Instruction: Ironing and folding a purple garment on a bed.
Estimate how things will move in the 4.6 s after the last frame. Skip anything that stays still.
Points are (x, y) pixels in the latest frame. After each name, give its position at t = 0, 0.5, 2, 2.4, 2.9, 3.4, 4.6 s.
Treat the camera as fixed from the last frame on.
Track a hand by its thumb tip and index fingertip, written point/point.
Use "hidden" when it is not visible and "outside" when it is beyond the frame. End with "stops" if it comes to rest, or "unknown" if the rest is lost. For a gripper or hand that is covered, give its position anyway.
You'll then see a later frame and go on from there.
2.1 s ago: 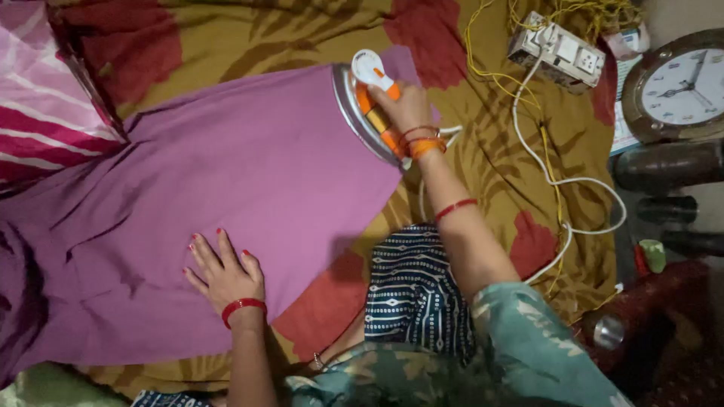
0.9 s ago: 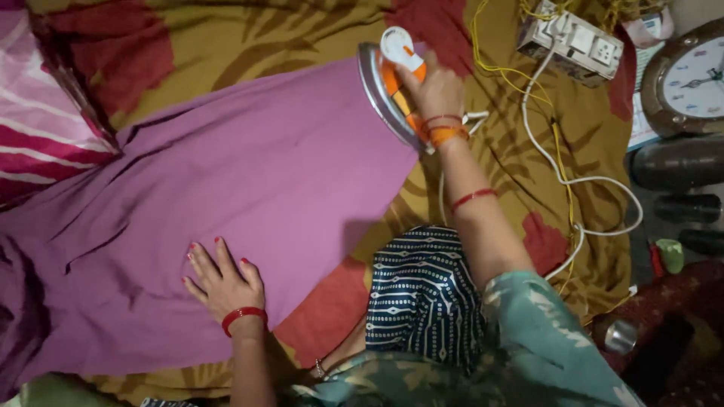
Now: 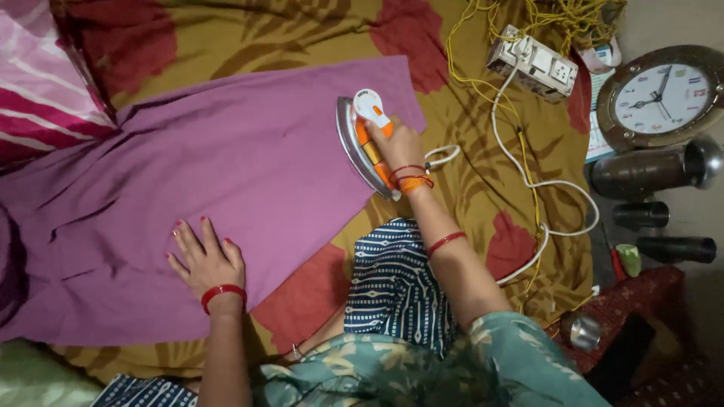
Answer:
orange and white electric iron: (370, 144) (359, 89) (323, 146) (318, 181) (292, 123) (290, 180) (276, 206)
right hand: (368, 124)/(385, 123) (355, 60)/(374, 55) (315, 125)/(333, 125) (311, 164)/(333, 158) (281, 101)/(303, 100) (278, 164)/(301, 154) (261, 192)/(285, 179)

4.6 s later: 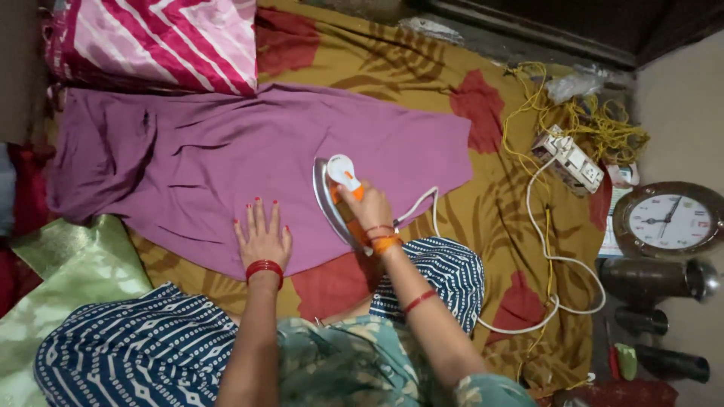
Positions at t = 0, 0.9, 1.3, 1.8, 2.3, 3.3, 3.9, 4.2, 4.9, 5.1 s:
orange and white electric iron: (344, 203) (326, 181) (319, 212) (304, 176) (304, 216) (300, 224) (281, 201) (292, 230) (277, 208) (292, 228)
left hand: (285, 229)/(275, 202) (286, 227)/(275, 200) (281, 231)/(264, 205) (281, 233)/(264, 206) (254, 221)/(226, 194) (252, 219)/(226, 194) (255, 222)/(227, 196) (254, 228)/(224, 198) (262, 230)/(228, 197) (252, 226)/(219, 197)
right hand: (340, 187)/(358, 187) (323, 162)/(339, 162) (315, 201)/(333, 199) (298, 160)/(316, 158) (300, 211)/(317, 200) (293, 217)/(311, 208) (273, 189)/(294, 181) (287, 223)/(301, 208) (272, 198)/(283, 186) (293, 221)/(296, 204)

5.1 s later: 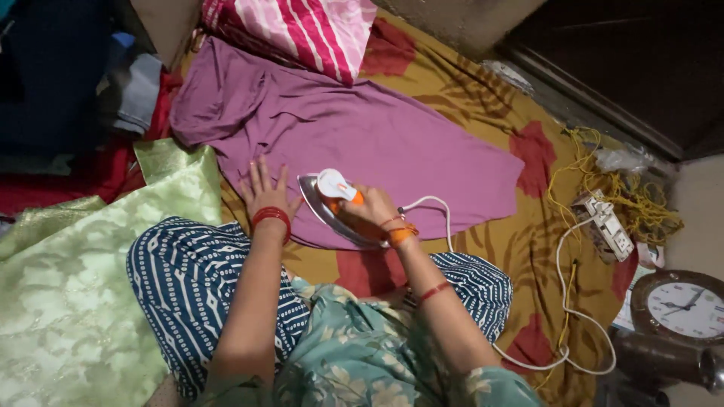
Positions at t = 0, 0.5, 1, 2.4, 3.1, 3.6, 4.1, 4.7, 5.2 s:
orange and white electric iron: (339, 209) (349, 228) (343, 229) (344, 227) (347, 217) (344, 199) (350, 207) (359, 207) (365, 196)
left hand: (300, 198)/(283, 162) (285, 191)/(279, 163) (287, 199)/(279, 165) (284, 193)/(285, 165) (302, 197)/(300, 168) (306, 199)/(302, 168) (312, 201)/(310, 169) (319, 202)/(312, 168) (313, 203)/(310, 170)
right hand: (344, 203)/(349, 190) (354, 231)/(354, 218) (347, 233)/(347, 214) (339, 226)/(354, 210) (344, 211)/(362, 209) (342, 187)/(360, 189) (349, 197)/(366, 200) (359, 196)/(376, 198) (364, 184)/(381, 189)

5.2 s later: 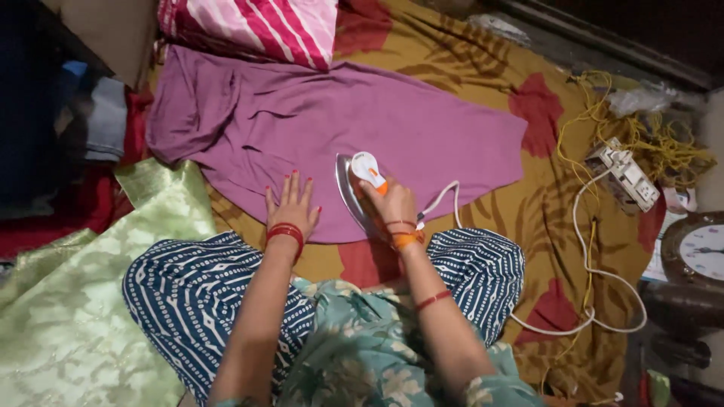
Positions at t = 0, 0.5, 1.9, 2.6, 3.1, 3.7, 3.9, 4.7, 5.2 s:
orange and white electric iron: (365, 194) (369, 188) (390, 231) (409, 195) (424, 177) (442, 154) (444, 158) (473, 158) (457, 167)
left hand: (317, 210)/(308, 178) (324, 213)/(317, 182) (333, 238)/(335, 212) (347, 222)/(342, 208) (428, 174)/(427, 140) (444, 149)/(453, 119) (441, 149)/(456, 120) (473, 152)/(485, 127) (454, 165)/(470, 138)
right hand: (361, 183)/(381, 184) (365, 178)/(387, 177) (386, 222)/(384, 219) (415, 178)/(424, 167) (485, 195)/(491, 194) (475, 187)/(488, 179) (477, 188)/(489, 180) (493, 182)/(507, 178) (481, 183)/(497, 179)

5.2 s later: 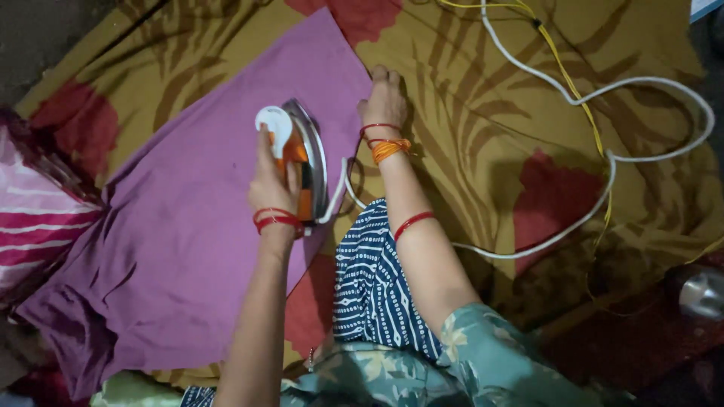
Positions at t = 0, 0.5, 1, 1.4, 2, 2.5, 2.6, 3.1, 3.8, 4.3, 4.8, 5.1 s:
orange and white electric iron: (291, 164) (296, 151) (298, 135) (303, 162) (295, 124) (299, 150) (298, 151) (297, 125) (307, 115) (330, 120) (331, 95) (317, 82)
left hand: (289, 162)/(259, 126) (289, 157)/(267, 115) (296, 140)/(273, 93) (302, 166)/(275, 121) (289, 122)/(268, 76) (302, 150)/(267, 109) (300, 151)/(268, 110) (292, 122)/(264, 80) (250, 236)/(224, 222) (248, 252)/(219, 246) (254, 247)/(223, 240) (259, 246)/(229, 238)
right hand: (364, 100)/(375, 72) (354, 99)/(371, 84) (353, 98)/(371, 93) (360, 96)/(369, 94) (360, 99)/(366, 99) (357, 92)/(363, 93) (356, 94)/(362, 95) (356, 85)/(365, 76) (271, 115)/(286, 106) (300, 118)/(314, 102) (323, 88)/(332, 58) (304, 72)/(319, 38)

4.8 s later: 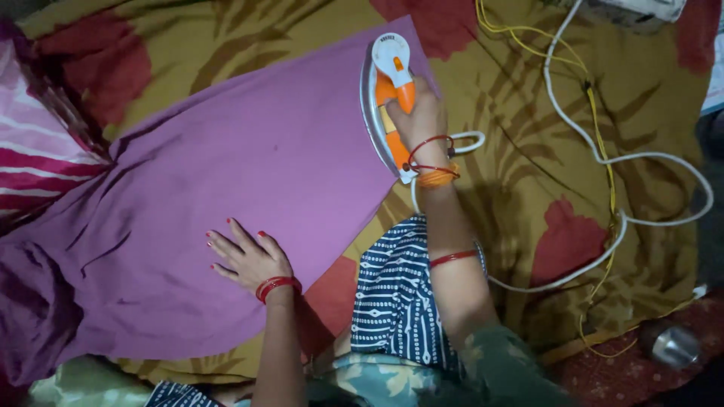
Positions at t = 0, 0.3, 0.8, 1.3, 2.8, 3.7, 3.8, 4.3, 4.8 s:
orange and white electric iron: (391, 109) (385, 93) (372, 119) (345, 93) (292, 80) (273, 113) (263, 99) (263, 142) (281, 170)
left hand: (259, 234)/(227, 219) (264, 234)/(231, 219) (260, 232)/(232, 212) (252, 225)/(223, 207) (258, 229)/(230, 207) (249, 232)/(219, 215) (251, 232)/(219, 214) (242, 238)/(210, 221) (232, 248)/(201, 235)
right hand: (388, 100)/(403, 77) (378, 80)/(402, 56) (367, 106)/(381, 79) (332, 78)/(352, 56) (277, 59)/(290, 45) (262, 95)/(269, 77) (252, 82)/(260, 66) (251, 125)/(255, 111) (276, 158)/(280, 139)

